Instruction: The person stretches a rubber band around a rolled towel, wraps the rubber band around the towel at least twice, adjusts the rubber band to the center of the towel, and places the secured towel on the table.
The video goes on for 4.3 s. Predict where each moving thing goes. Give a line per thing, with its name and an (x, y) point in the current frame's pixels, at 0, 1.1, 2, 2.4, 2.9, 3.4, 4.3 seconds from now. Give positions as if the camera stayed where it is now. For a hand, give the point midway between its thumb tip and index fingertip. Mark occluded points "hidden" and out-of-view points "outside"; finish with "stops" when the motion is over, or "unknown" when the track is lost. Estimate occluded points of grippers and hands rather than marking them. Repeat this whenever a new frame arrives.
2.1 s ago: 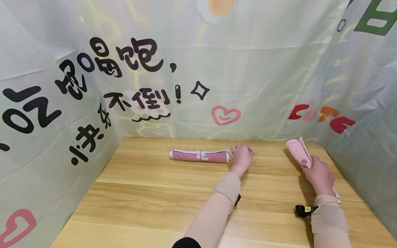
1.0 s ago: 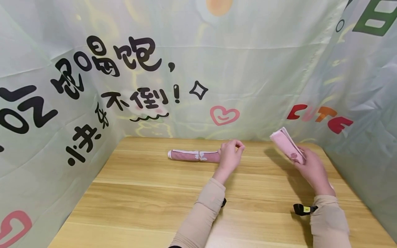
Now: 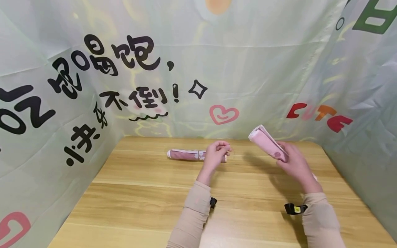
light pink rolled towel: (283, 155) (265, 158) (253, 161) (251, 162) (250, 162) (248, 166) (253, 166)
thin rubber band: (228, 152) (222, 145) (219, 144) (219, 146) (226, 149) (231, 152) (237, 156)
left hand: (234, 146) (225, 145) (225, 144) (229, 146) (236, 150) (239, 152) (243, 156)
right hand: (283, 152) (265, 155) (251, 159) (249, 161) (248, 161) (242, 161) (244, 159)

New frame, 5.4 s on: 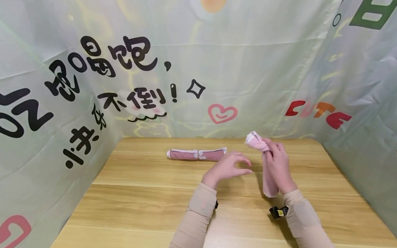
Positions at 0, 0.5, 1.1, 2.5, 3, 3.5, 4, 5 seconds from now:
thin rubber band: (247, 167) (250, 163) (250, 164) (254, 172) (256, 171) (255, 164) (252, 162) (257, 167)
left hand: (255, 171) (258, 162) (255, 157) (261, 176) (263, 177) (260, 172) (256, 163) (266, 168)

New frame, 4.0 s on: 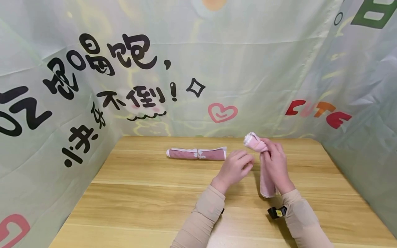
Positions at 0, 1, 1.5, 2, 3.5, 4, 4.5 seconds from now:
light pink rolled towel: (265, 162) (262, 164) (261, 160) (257, 162) stops
thin rubber band: (252, 161) (256, 167) (250, 166) (238, 156) stops
left hand: (256, 162) (266, 168) (248, 155) (237, 151) (250, 158) (247, 158) (245, 157)
right hand: (267, 144) (262, 146) (268, 144) (259, 146) (249, 159) stops

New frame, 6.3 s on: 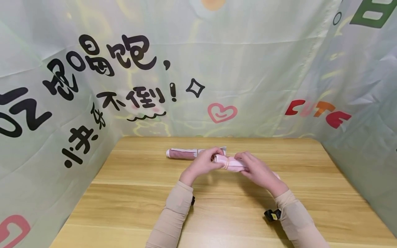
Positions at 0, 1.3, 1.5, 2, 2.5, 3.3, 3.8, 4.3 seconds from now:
light pink rolled towel: (246, 167) (243, 168) (243, 168) (245, 169) (244, 167) (242, 164) (239, 163) (239, 162)
left hand: (228, 161) (225, 161) (224, 161) (226, 162) (227, 162) (225, 158) (222, 153) (222, 153)
right hand: (240, 165) (229, 164) (228, 164) (232, 164) (238, 164) (238, 164) (234, 162) (230, 163)

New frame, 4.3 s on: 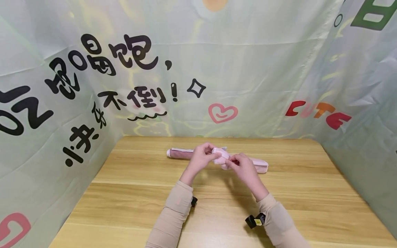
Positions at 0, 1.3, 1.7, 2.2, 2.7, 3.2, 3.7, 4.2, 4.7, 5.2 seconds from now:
left hand: (223, 154) (224, 155) (222, 153) (229, 155) (231, 160) (229, 157) (228, 156) (229, 157) stops
right hand: (231, 163) (239, 167) (240, 165) (240, 164) (241, 163) (241, 160) (236, 161) stops

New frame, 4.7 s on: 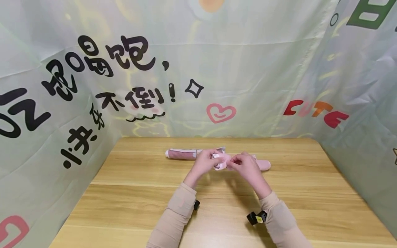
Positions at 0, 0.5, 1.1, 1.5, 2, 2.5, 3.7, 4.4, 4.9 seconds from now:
right hand: (233, 164) (235, 163) (242, 165) (242, 164) (242, 163) (240, 163) (237, 165) stops

